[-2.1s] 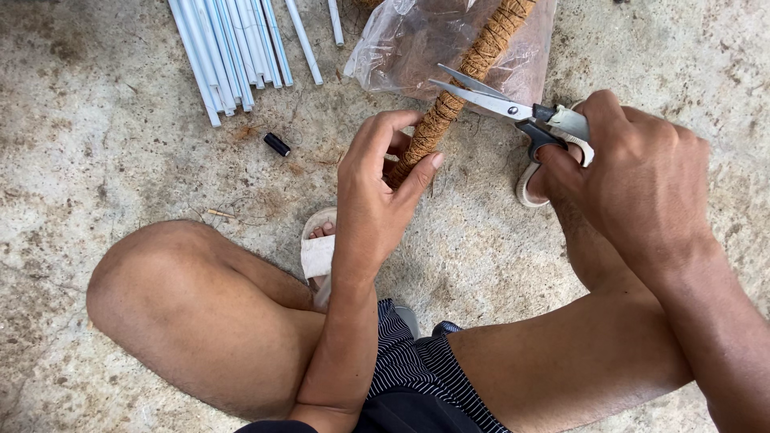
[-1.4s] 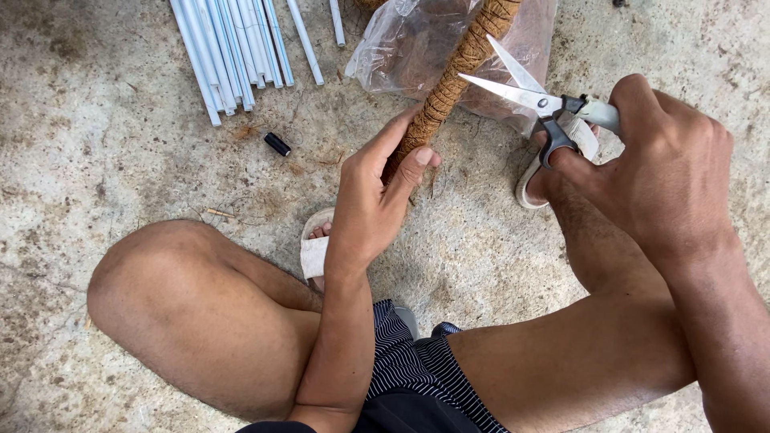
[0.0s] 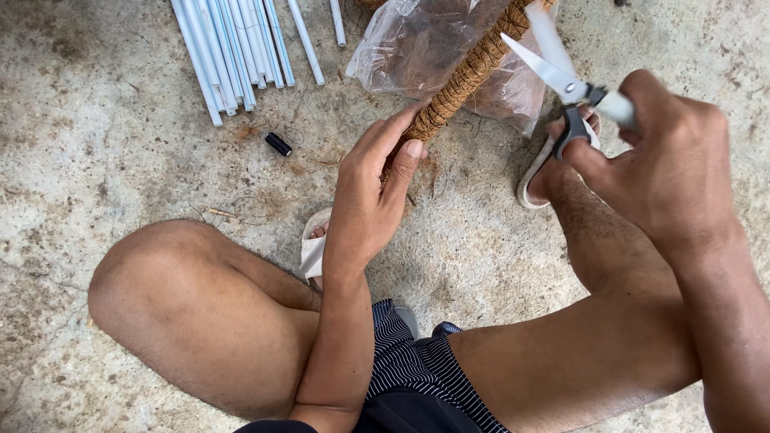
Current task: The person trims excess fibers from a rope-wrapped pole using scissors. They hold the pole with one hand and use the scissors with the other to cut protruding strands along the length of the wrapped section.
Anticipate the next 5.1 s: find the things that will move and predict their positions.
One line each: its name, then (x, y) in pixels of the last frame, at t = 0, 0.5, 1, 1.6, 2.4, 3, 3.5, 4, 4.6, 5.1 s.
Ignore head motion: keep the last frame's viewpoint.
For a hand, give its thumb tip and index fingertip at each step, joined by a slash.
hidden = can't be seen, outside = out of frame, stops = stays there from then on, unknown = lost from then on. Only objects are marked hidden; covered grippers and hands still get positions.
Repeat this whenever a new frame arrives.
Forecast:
brown fiber-wrapped pole: (451, 96) (372, 114) (390, 121) (405, 82) (492, 46) (505, 14) (555, 29) (514, 71) (504, 109) (503, 126)
black-and-white handled scissors: (571, 89) (510, 125) (475, 174) (537, 156) (520, 135) (522, 74) (532, 126) (583, 157) (581, 151) (583, 142)
left hand: (424, 144)/(423, 104) (413, 142)/(416, 114) (463, 166)/(474, 157) (436, 150)/(442, 113) (543, 93)/(554, 75) (567, 33)/(569, 39) (582, 94)/(573, 92) (490, 131)/(460, 113) (472, 168)/(440, 158) (472, 186)/(444, 166)
right hand: (569, 119)/(618, 112) (532, 153)/(554, 144) (483, 216)/(496, 190) (504, 208)/(529, 181) (513, 188)/(503, 145) (512, 124)/(525, 95) (491, 180)/(497, 164) (552, 188)/(612, 142) (564, 191)/(611, 161) (587, 171)/(602, 158)

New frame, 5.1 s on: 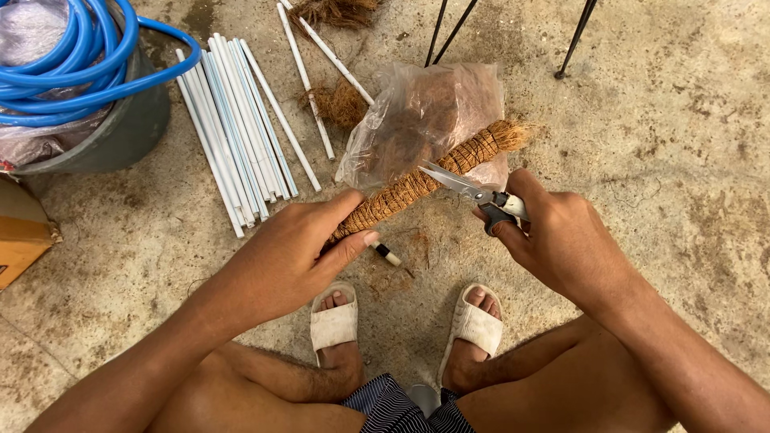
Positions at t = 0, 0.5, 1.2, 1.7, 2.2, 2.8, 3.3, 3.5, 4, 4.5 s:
brown fiber-wrapped pole: (391, 198) (380, 186) (392, 179) (401, 182) (401, 174) (404, 180) (394, 185) (405, 181) (407, 171) (398, 156)
black-and-white handled scissors: (480, 195) (464, 223) (464, 204) (470, 192) (483, 186) (486, 180) (481, 191) (481, 190) (489, 180) (496, 176)
left hand: (371, 244)/(360, 233) (373, 226)/(358, 220) (374, 224)/(370, 181) (388, 224)/(391, 179) (386, 214)/(382, 165) (386, 213)/(386, 160) (384, 221)/(389, 177) (387, 217)/(388, 169) (387, 211)/(389, 171) (384, 195)/(389, 180)
right hand: (486, 217)/(504, 203) (466, 253)/(495, 213) (463, 235)/(500, 211) (483, 214)/(495, 194) (478, 217)/(527, 194) (505, 205)/(523, 190) (474, 226)/(517, 201) (484, 223)/(525, 200) (497, 207)/(525, 191) (493, 206)/(541, 187)

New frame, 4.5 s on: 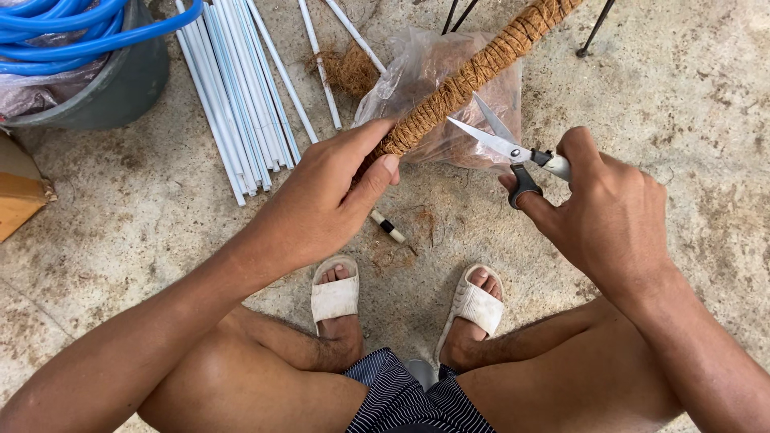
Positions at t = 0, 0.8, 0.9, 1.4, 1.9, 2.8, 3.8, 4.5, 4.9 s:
brown fiber-wrapped pole: (417, 124) (426, 142) (422, 133) (422, 125) (425, 145) (410, 118) (427, 143) (431, 135) (440, 139)
black-and-white handled scissors: (517, 154) (508, 158) (517, 153) (498, 168) (492, 159) (499, 167) (498, 160) (539, 144) (527, 140)
left hand: (399, 166)/(405, 150) (409, 178)/(412, 154) (406, 171)/(410, 143) (402, 163)/(404, 159) (415, 175)/(411, 157) (388, 136)/(411, 154) (422, 186)/(415, 186) (408, 158)/(425, 146) (419, 174)/(421, 154)
right hand: (512, 186)/(566, 168) (527, 183)/(552, 171) (516, 188)/(561, 167) (494, 205)/(544, 187) (517, 188)/(536, 178) (496, 196)/(545, 178) (524, 178)/(553, 169) (525, 175)/(581, 151) (522, 172)/(574, 160)

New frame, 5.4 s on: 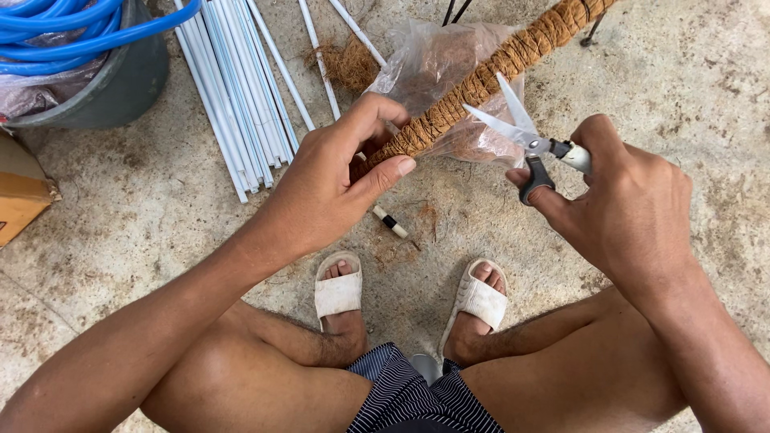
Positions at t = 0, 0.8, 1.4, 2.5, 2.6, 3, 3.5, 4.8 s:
brown fiber-wrapped pole: (427, 127) (428, 127) (431, 131) (418, 117) (412, 111) (416, 121) (419, 124) (439, 129)
left hand: (410, 168)/(404, 132) (408, 169)/(402, 129) (408, 175)/(402, 136) (395, 152)/(399, 132) (391, 140)/(402, 128) (384, 138)/(407, 135) (385, 136)/(412, 128) (403, 172)/(413, 158)
right hand: (519, 178)/(581, 154) (536, 175)/(588, 159) (525, 182)/(570, 162) (522, 185)/(579, 160) (521, 187)/(578, 159) (528, 182)/(581, 157) (518, 187)/(566, 168) (530, 168)/(562, 167)

